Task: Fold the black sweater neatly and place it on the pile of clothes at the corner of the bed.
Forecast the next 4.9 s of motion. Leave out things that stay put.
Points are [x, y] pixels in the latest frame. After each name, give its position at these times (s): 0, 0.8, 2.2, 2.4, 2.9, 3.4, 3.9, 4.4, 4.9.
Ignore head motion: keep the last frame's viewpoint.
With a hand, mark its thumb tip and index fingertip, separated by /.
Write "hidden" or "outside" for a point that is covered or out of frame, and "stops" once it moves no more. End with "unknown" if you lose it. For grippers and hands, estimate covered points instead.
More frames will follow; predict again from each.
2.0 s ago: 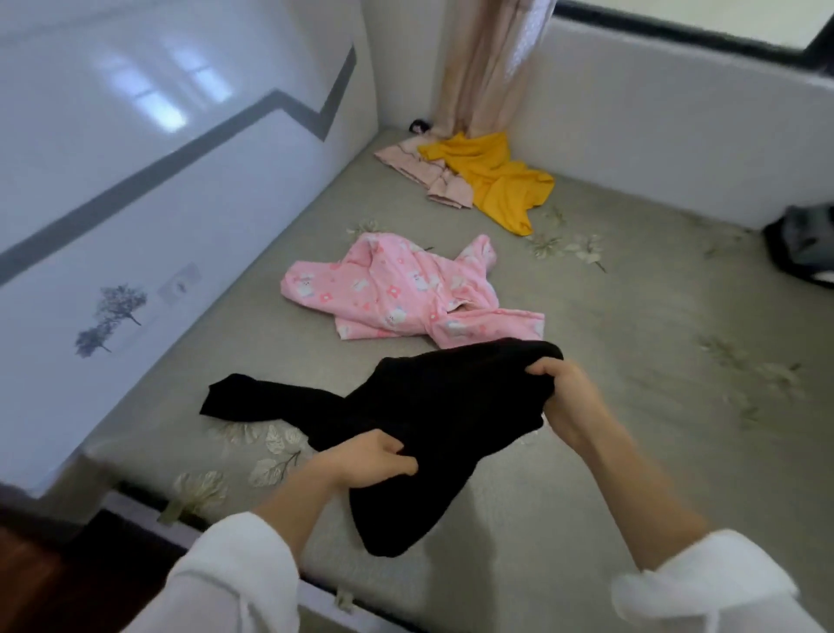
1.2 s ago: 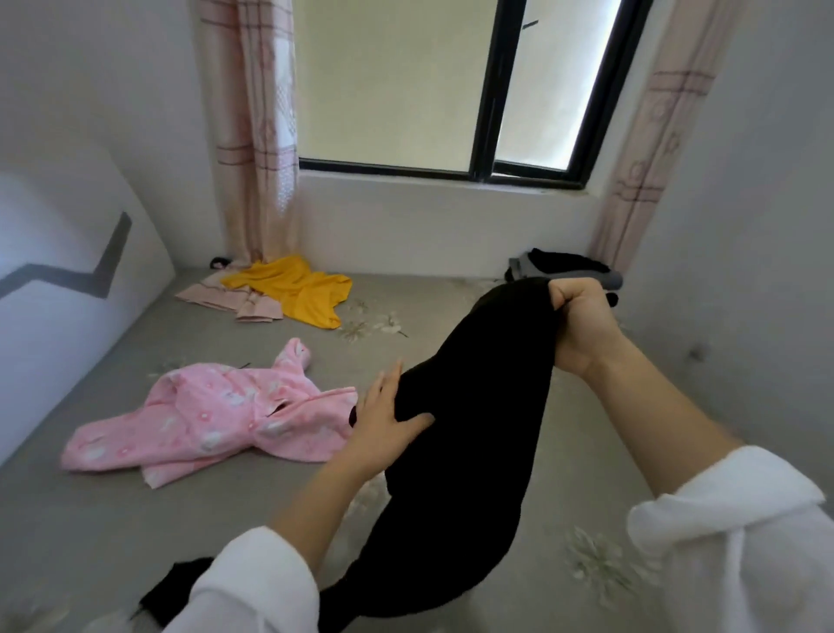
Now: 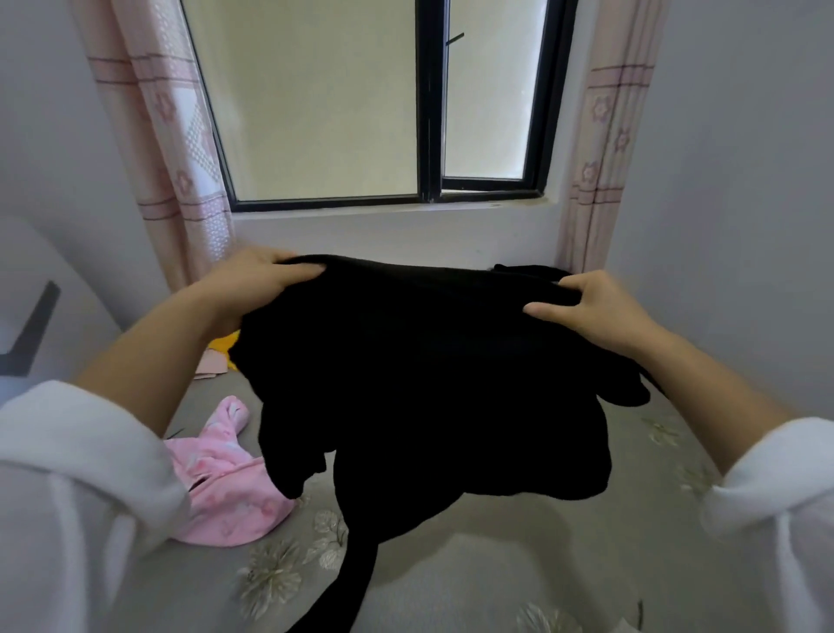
black sweater: [430, 385] [364, 431] [441, 406] [452, 401] [418, 389] [394, 397] [426, 483] [445, 472] [427, 443]
left hand: [325, 268]/[330, 276] [379, 277]/[395, 263] [354, 317]/[370, 316] [301, 297]/[312, 296] [249, 264]/[253, 261] [305, 336]/[306, 308] [399, 465]/[403, 446] [434, 417]/[451, 406] [358, 394]/[348, 381]
right hand: [525, 306]/[540, 313] [419, 340]/[415, 355] [492, 271]/[477, 280] [520, 279]/[511, 290] [506, 311]/[498, 299] [458, 278]/[449, 282] [420, 298]/[412, 301] [510, 281]/[500, 285] [619, 315]/[602, 311]

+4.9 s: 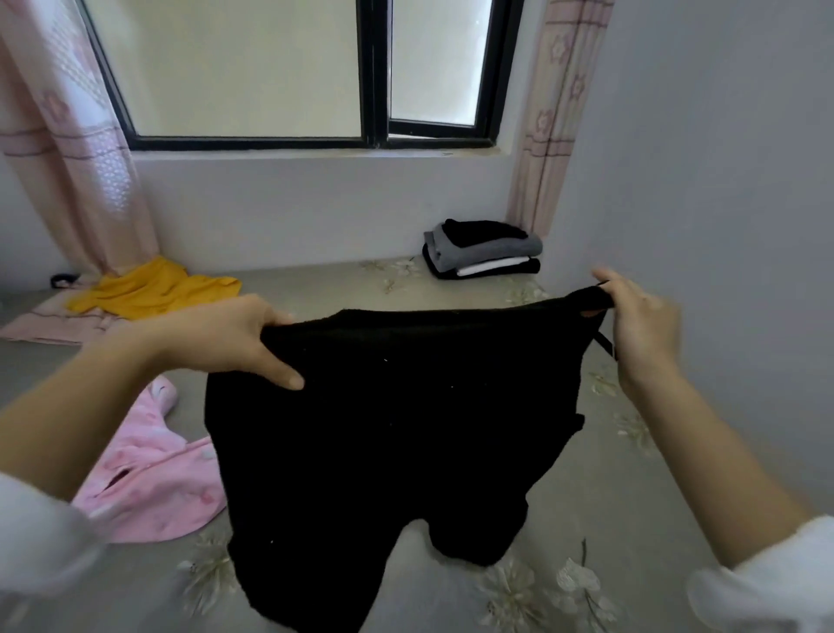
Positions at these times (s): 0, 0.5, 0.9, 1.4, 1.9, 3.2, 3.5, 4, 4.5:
black sweater: [391, 437] [367, 320] [387, 311] [382, 489] [387, 519] [400, 496] [395, 491] [412, 494] [437, 500]
left hand: [305, 386]/[291, 369] [242, 248]/[258, 239] [246, 337]/[265, 309] [300, 609]/[306, 598] outside [433, 496]/[419, 487] [425, 487]/[412, 468] [444, 494]/[431, 477] [557, 594]/[555, 546]
right hand: [600, 283]/[581, 278] [502, 226]/[494, 248] [514, 294]/[510, 318] [494, 560]/[508, 590] [506, 582]/[518, 614] [516, 468]/[519, 452] [464, 443]/[470, 448] [588, 468]/[599, 466] [653, 506]/[650, 504]

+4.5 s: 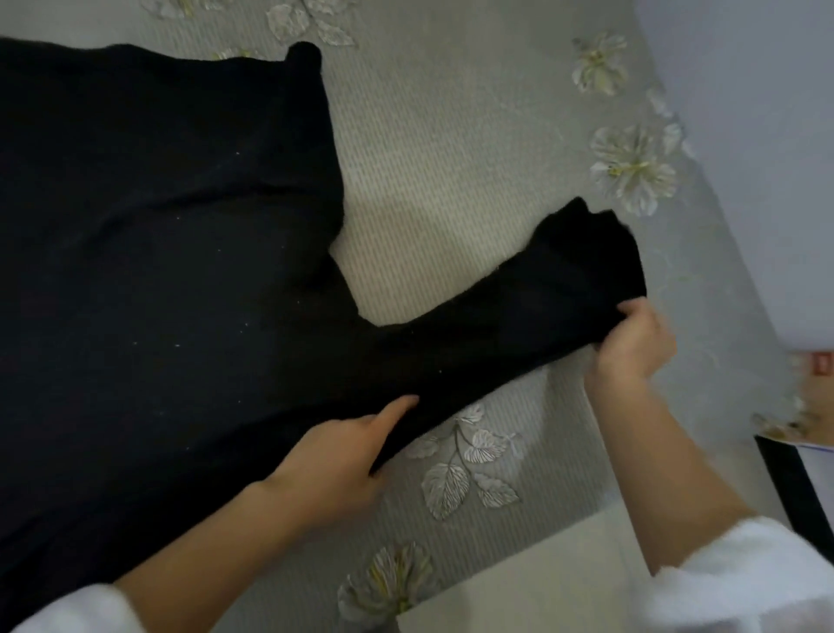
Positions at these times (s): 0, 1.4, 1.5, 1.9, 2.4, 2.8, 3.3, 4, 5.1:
black sweater: [156, 300] [70, 343] [61, 342] [108, 329] [104, 327] [89, 331] [17, 332] [41, 325] outside
left hand: [401, 454]/[416, 377] [272, 515]/[301, 484] [175, 449]/[185, 423] [91, 228]/[96, 242] [2, 234]/outside outside outside outside outside
right hand: [615, 308]/[614, 307] [296, 373]/[303, 323] [286, 391]/[282, 316] [280, 432]/[250, 370] [213, 405]/[214, 341] [20, 400]/[3, 323] outside outside outside

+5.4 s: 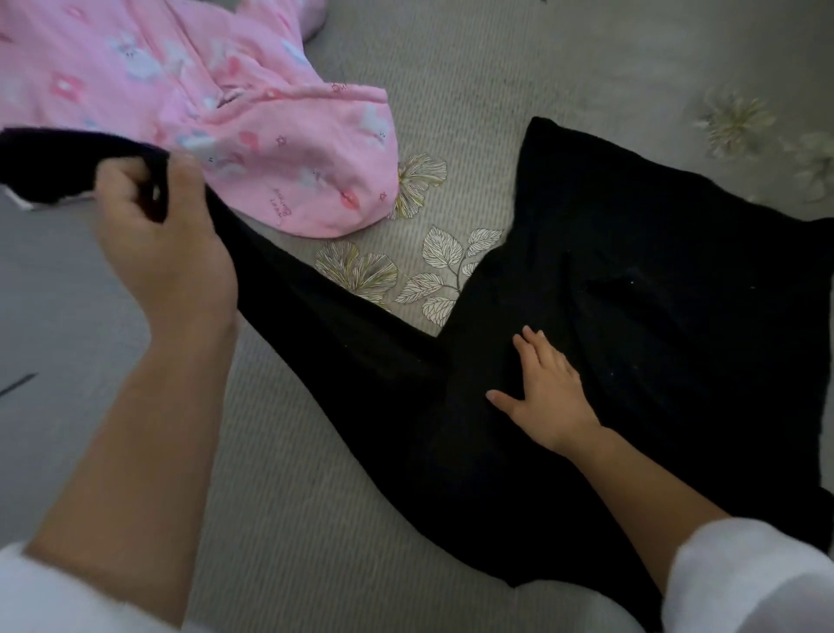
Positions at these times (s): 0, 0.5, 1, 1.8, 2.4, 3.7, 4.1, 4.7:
black sweater: [625, 378] [626, 380] [644, 384] [634, 384] [625, 383] [663, 465] [626, 423] [619, 415]
left hand: [172, 149]/[165, 173] [637, 446]/[650, 397] [470, 481]/[496, 417] [523, 469]/[509, 391] [473, 573]/[521, 496] [537, 400]/[557, 397] [541, 290]/[538, 246] [483, 262]/[479, 253]
right hand: [489, 386]/[516, 328] [693, 394]/[666, 375] [736, 353]/[756, 356] [663, 532]/[683, 469] outside/[691, 557] [798, 478]/[808, 471] [783, 355]/[799, 336] [822, 396]/[813, 413]

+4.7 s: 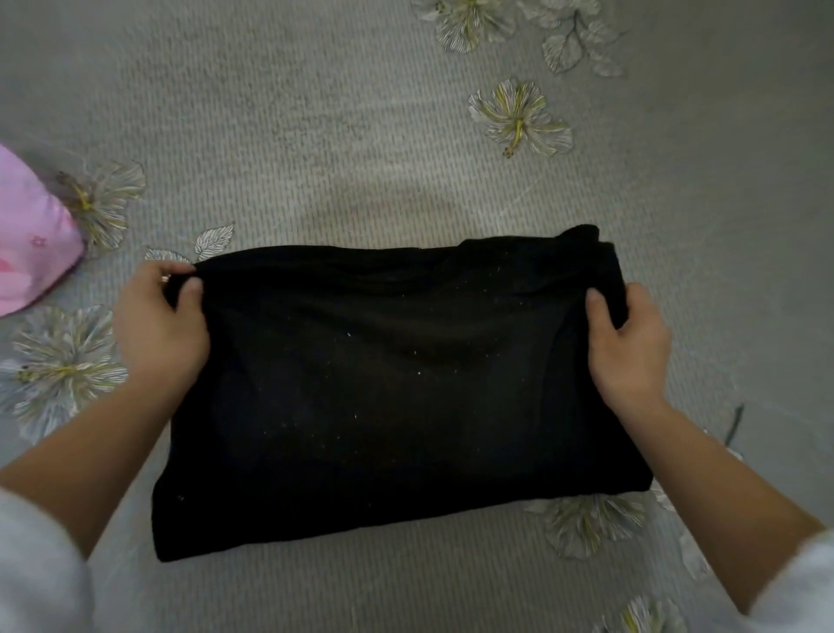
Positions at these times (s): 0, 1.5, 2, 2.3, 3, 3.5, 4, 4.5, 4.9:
black sweater: [397, 392] [385, 394] [268, 412] [254, 415] [260, 477] [241, 485] [257, 471] [310, 585] outside
left hand: [192, 278]/[191, 267] [426, 458]/[413, 398] [137, 488]/[190, 459] [188, 503]/[192, 496] [78, 550]/[112, 540] [161, 570]/[136, 548] [160, 588]/[129, 591] outside outside
right hand: [594, 290]/[596, 309] [556, 388]/[526, 376] [156, 438]/[181, 348] [312, 431]/[334, 391] [317, 578]/[346, 631] [241, 480]/[215, 424] [332, 366]/[362, 315] [424, 541]/[435, 493] outside

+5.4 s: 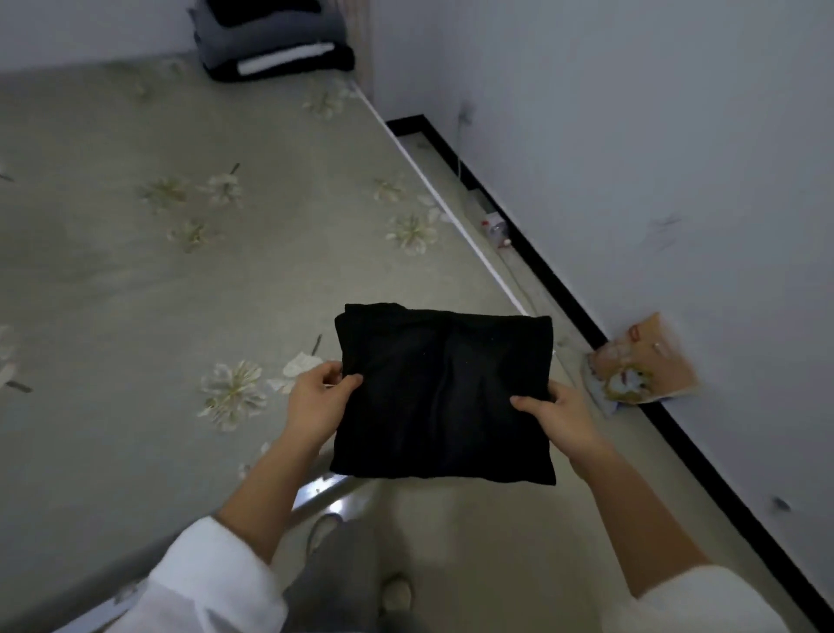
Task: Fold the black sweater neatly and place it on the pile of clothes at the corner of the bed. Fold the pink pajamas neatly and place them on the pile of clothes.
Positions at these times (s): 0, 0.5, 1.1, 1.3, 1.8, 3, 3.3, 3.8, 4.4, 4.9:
black sweater: [443, 394] [582, 215] [648, 117] [638, 95] [505, 14] outside outside outside outside hidden
left hand: [358, 377]/[359, 378] [497, 223]/[502, 223] [562, 151]/[560, 150] [555, 138]/[552, 139] [443, 67]/[440, 68] outside outside outside [313, 33]/[298, 43] [465, 133]/[455, 153]
right hand: [512, 397]/[513, 382] [611, 247]/[608, 241] [650, 148]/[644, 148] [633, 129]/[627, 128] [504, 55]/[504, 50] outside outside [282, 1]/outside [328, 32]/[309, 28] [438, 133]/[410, 141]

